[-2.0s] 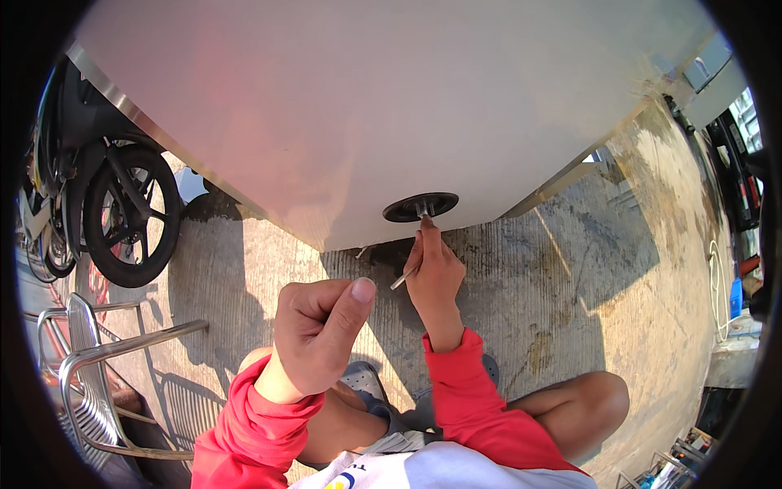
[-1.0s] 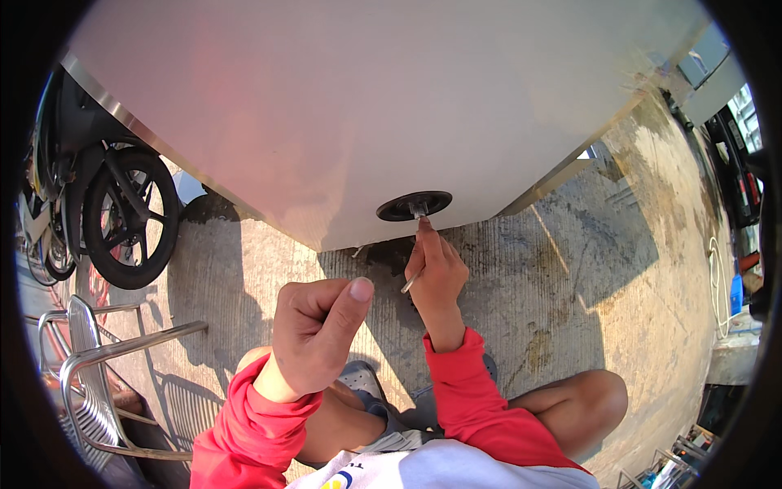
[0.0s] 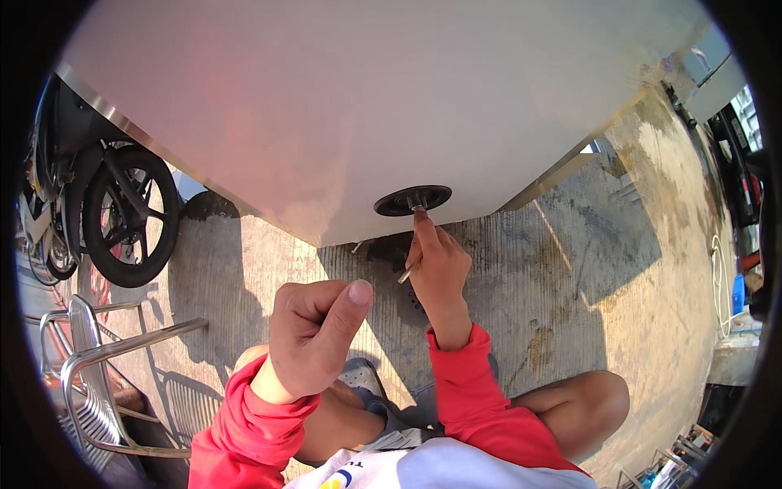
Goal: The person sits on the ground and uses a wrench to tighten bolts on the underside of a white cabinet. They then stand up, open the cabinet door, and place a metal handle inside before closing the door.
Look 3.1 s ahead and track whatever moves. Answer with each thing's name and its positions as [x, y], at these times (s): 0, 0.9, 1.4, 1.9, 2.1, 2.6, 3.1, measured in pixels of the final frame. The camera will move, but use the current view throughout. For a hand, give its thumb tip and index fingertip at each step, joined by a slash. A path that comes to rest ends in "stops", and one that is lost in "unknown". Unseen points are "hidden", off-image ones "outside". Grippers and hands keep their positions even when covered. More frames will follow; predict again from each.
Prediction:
left hand: [358, 280]/[336, 333] [411, 218]/[426, 224] [419, 219]/[434, 223] [410, 217]/[428, 219] stops
right hand: [422, 232]/[420, 213] [430, 221]/[424, 221] [431, 226]/[422, 216] [432, 230]/[425, 228] [435, 224]/[428, 224] [422, 236]/[419, 226] [438, 233]/[433, 229]

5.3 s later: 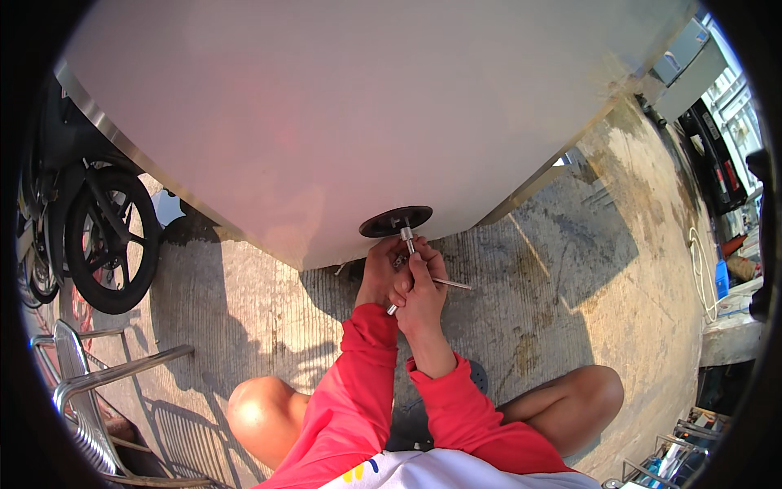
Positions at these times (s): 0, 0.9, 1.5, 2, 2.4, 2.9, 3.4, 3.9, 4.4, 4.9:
Y-shaped metal socket wrench: [417, 273] [403, 267] [411, 260] [405, 261] [411, 264] [409, 267] [397, 268] [410, 263] stops
right hand: [416, 255]/[416, 251] [407, 238]/[407, 240] [410, 251]/[410, 244] [397, 242]/[398, 234] [406, 254]/[408, 242] [409, 244]/[407, 243] [396, 260]/[398, 236] [407, 245]/[407, 241] [405, 263]/[407, 247] [401, 248]/[402, 236]

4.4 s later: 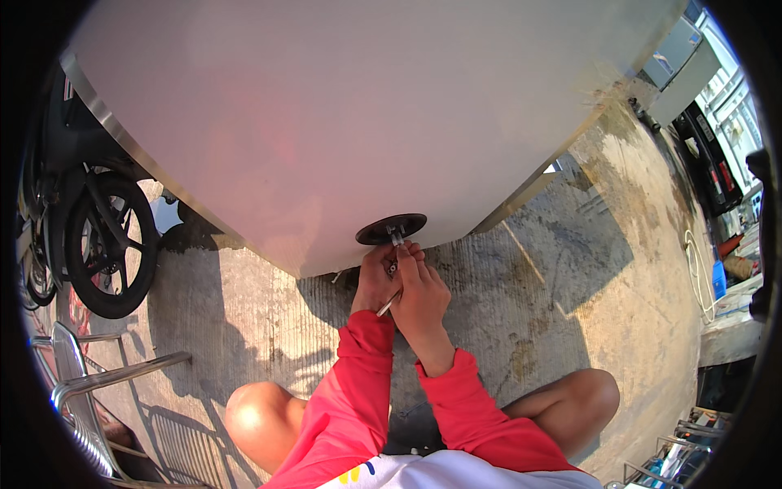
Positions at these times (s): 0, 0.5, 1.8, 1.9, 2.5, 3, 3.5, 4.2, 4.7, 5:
right hand: [402, 272]/[404, 257] [398, 257]/[399, 245] [407, 253]/[407, 249] [405, 253]/[403, 243] [403, 261]/[402, 249] [403, 275]/[407, 255] [410, 251]/[407, 251] [401, 272]/[405, 254] [409, 248]/[406, 250] [398, 253]/[395, 247]

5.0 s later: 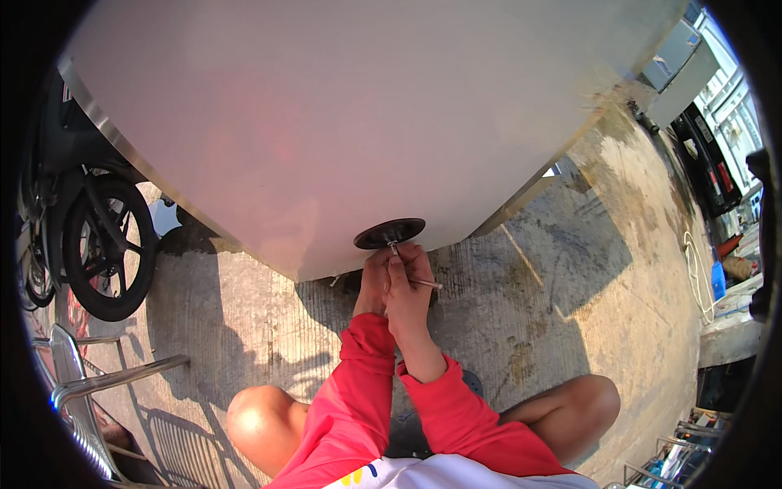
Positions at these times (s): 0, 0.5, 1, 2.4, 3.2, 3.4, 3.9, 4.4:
Y-shaped metal socket wrench: [403, 275] [408, 284] [400, 282] [424, 355] [395, 349] [384, 346] [447, 452] hidden
left hand: [391, 249]/[407, 243] [390, 249]/[409, 247] [393, 247]/[413, 248] [312, 321]/[318, 374] [304, 259]/[323, 293] [295, 322]/[298, 343] outside unknown
right hand: [395, 259]/[392, 253] [404, 267]/[404, 257] [398, 266]/[401, 257] [420, 364]/[419, 360] [404, 350]/[404, 341] [390, 360]/[389, 344] outside/[439, 463] unknown

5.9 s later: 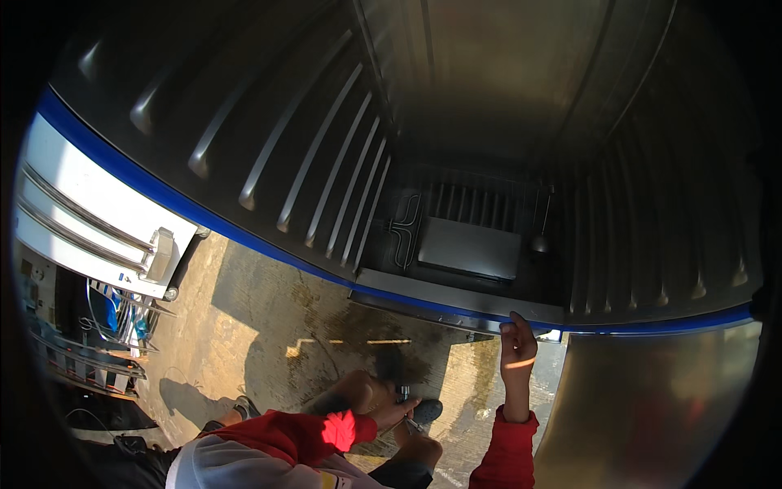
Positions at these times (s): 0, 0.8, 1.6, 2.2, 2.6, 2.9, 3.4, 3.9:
Y-shaped metal socket wrench: [407, 410] [419, 431] [427, 433] [427, 442] [432, 444] [421, 425] [371, 422] [356, 418]
looped metal heating element: [404, 230] [399, 224] [402, 229] [409, 230] [410, 231] [410, 231] [419, 255] [431, 262]
left hand: [425, 399]/[414, 411] [413, 414]/[420, 424] [418, 420]/[425, 428] [419, 428]/[426, 434] [422, 429]/[425, 436] [415, 409]/[422, 421] [363, 403]/[369, 415] [345, 400]/[349, 411]
right hand: [505, 332]/[512, 316] [397, 246]/[402, 225] [405, 241]/[407, 230] [412, 241]/[414, 237] [410, 240]/[410, 241] [407, 235]/[406, 233] [407, 221]/[407, 218] [453, 232]/[451, 219]

